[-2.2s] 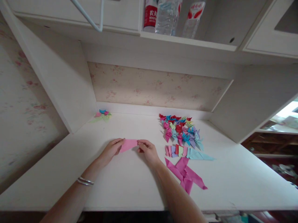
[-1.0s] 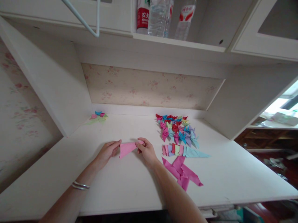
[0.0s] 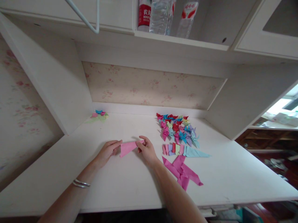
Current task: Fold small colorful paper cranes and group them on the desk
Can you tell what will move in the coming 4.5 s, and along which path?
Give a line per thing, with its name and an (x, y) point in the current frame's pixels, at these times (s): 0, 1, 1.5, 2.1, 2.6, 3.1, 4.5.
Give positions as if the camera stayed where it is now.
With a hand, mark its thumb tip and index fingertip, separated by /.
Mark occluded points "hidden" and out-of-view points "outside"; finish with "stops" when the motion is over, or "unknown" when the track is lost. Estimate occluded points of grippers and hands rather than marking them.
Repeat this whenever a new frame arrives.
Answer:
pink folded paper triangle: (128, 147) (178, 140) (199, 150) (195, 152) stops
large light green paper pinwheel: (97, 119) (97, 119) (97, 119) (97, 119) (97, 119) (97, 119) (103, 116)
left hand: (122, 141)/(115, 150) (122, 141)/(122, 147) (122, 141)/(122, 146) (122, 140)/(122, 146) (120, 137)/(120, 143) (107, 125)/(106, 124) (102, 112)/(101, 110)
right hand: (137, 141)/(139, 138) (188, 138)/(187, 138) (210, 149)/(208, 148) (203, 153)/(206, 150) (214, 153)/(213, 154) stops

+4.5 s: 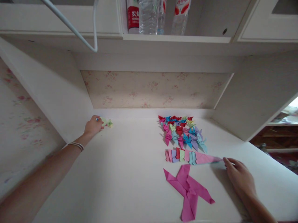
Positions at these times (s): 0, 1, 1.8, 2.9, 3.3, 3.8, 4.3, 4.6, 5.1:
large light green paper pinwheel: (102, 123) (137, 161) (136, 159) (186, 180) (204, 180) (200, 189) stops
left hand: (102, 119)/(101, 117) (130, 160)/(123, 165) (133, 156)/(132, 152) (190, 179)/(188, 171) (211, 180)/(205, 173) (207, 185)/(208, 178) (192, 178)/(192, 170) (149, 161)/(149, 161) (129, 161)/(123, 167)
right hand: (225, 159)/(224, 160) (226, 161)/(225, 161) (227, 160)/(224, 161) (225, 160)/(222, 160) (226, 160)/(222, 160) (226, 159)/(222, 160) (225, 159)/(221, 160) (224, 159)/(221, 161) (200, 140)/(200, 141)

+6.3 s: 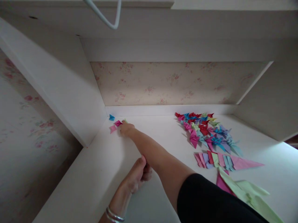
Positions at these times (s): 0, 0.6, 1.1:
small magenta paper crane: (118, 123) (116, 123) (122, 111)
left hand: (144, 155)/(145, 168) (158, 169)/(157, 175) (159, 162)/(156, 169)
right hand: (120, 132)/(120, 130) (119, 131)/(117, 129) (127, 115)/(124, 113)

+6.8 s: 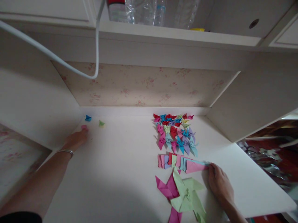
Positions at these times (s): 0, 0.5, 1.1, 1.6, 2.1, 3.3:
small pink paper crane: (84, 128) (84, 128) (88, 129) (132, 146) (147, 158) (157, 158)
left hand: (86, 133)/(85, 130) (87, 130)/(86, 129) (91, 128)/(90, 129) (127, 145)/(131, 144) (141, 155)/(143, 159) (147, 158)/(149, 161)
right hand: (209, 168)/(208, 164) (209, 168)/(208, 165) (209, 168)/(208, 165) (178, 157)/(177, 152) (152, 155)/(149, 159) (164, 157)/(160, 160)

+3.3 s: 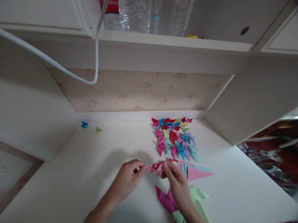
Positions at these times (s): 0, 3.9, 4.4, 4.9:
small pink paper crane: (156, 167) (190, 125) stops
small light green paper crane: (98, 129) (98, 129) (98, 129) (105, 130)
left hand: (146, 166)/(148, 170) (125, 152)/(122, 159) unknown
right hand: (164, 165)/(160, 169) (146, 141)/(145, 141) (99, 134)/(99, 130) (107, 130)/(106, 132)

